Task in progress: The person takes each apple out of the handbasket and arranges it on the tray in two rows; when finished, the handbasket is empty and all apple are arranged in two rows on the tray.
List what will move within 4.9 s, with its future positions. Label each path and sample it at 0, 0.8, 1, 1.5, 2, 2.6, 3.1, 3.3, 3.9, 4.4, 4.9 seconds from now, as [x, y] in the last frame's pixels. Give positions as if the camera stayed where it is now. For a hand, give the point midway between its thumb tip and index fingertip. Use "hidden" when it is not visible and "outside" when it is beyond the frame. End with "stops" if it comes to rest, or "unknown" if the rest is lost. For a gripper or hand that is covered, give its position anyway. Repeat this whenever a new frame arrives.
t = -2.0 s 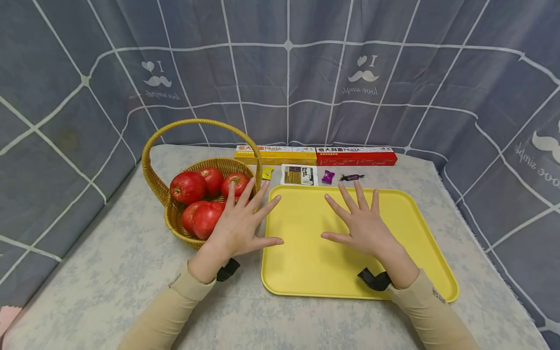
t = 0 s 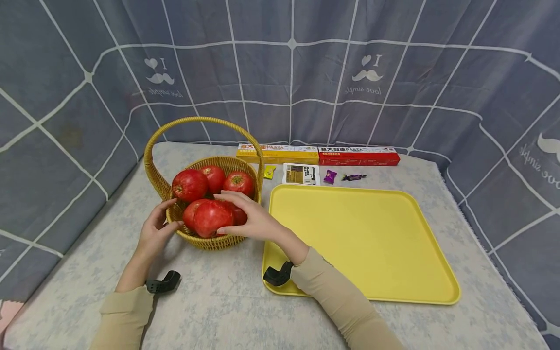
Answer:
red apple: [213, 219] [214, 222] [215, 222] [236, 212] [276, 195] [290, 191] stops
right hand: [213, 214] [211, 221] [212, 219] [230, 201] [271, 182] [287, 178] [289, 178] [287, 179] [293, 162] [255, 181] [233, 208]

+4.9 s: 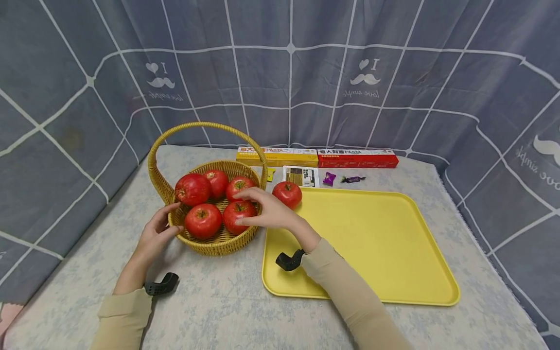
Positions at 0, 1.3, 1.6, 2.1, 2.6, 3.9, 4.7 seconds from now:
red apple: [239, 217] [234, 217] [237, 210] [285, 198] [326, 190] [341, 194] [343, 194]
right hand: [233, 210] [220, 217] [225, 207] [274, 196] [319, 183] [334, 183] [304, 171]

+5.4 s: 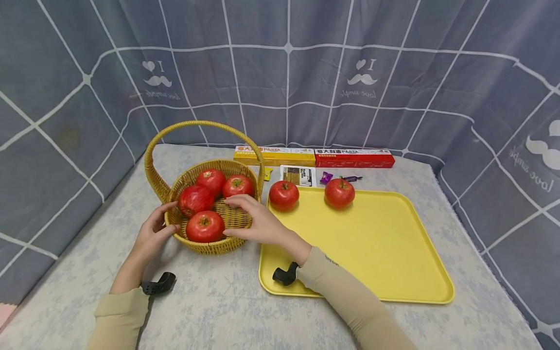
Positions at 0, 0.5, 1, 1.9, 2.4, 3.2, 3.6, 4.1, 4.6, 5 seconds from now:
red apple: [206, 227] [206, 227] [205, 226] [232, 193] [324, 151] [402, 184] [401, 194] stops
right hand: [222, 218] [204, 225] [198, 226] [227, 193] [320, 150] [400, 178] [402, 189] [401, 192] [455, 166] [356, 143]

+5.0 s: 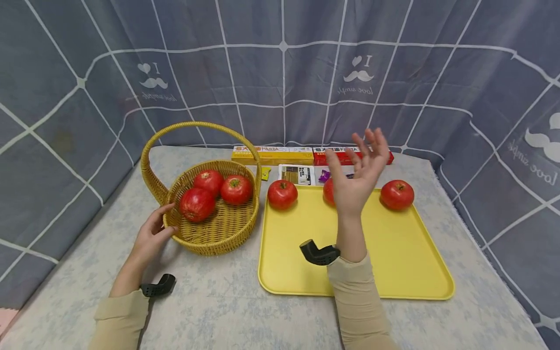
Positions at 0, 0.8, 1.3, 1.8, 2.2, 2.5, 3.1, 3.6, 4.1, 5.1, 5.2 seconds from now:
red apple: [236, 190] [236, 190] [230, 186] [222, 203] [221, 206] [228, 210] [263, 229] [276, 253] [271, 265] stops
right hand: [351, 141] [226, 187] [215, 185] [211, 204] [210, 209] [216, 210] [252, 232] [268, 260] [264, 259] [190, 191] [189, 194]

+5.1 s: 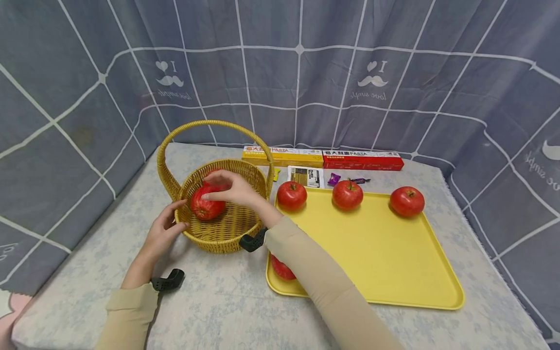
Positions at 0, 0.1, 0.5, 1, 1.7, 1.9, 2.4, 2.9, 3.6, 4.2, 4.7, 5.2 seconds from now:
red apple: [207, 203] [207, 203] [208, 203] [207, 208] [207, 212] [207, 214] [210, 212] [229, 201] [343, 214] [361, 253] [359, 259] [363, 260]
right hand: [202, 188] [202, 191] [199, 200] [201, 205] [202, 209] [203, 213] [203, 212] [222, 204] [332, 216] [350, 252] [350, 262] [318, 189]

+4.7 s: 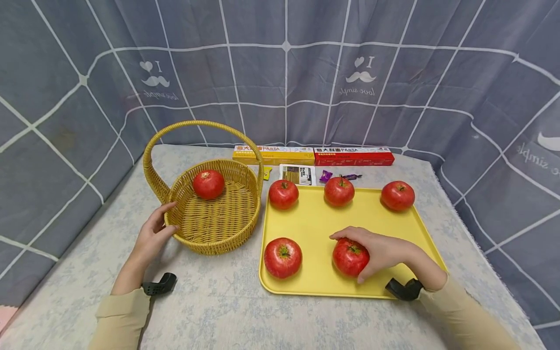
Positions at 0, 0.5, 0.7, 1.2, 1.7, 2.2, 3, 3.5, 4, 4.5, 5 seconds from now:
red apple: [208, 185] [208, 185] [208, 185] [208, 185] [206, 183] [207, 185] [193, 203] [198, 225] [205, 221] [276, 193] [382, 202]
right hand: [342, 259] [307, 187] [267, 166] [196, 167] [192, 178] [199, 184] [192, 193] [188, 217] [195, 216] [269, 193] [373, 202]

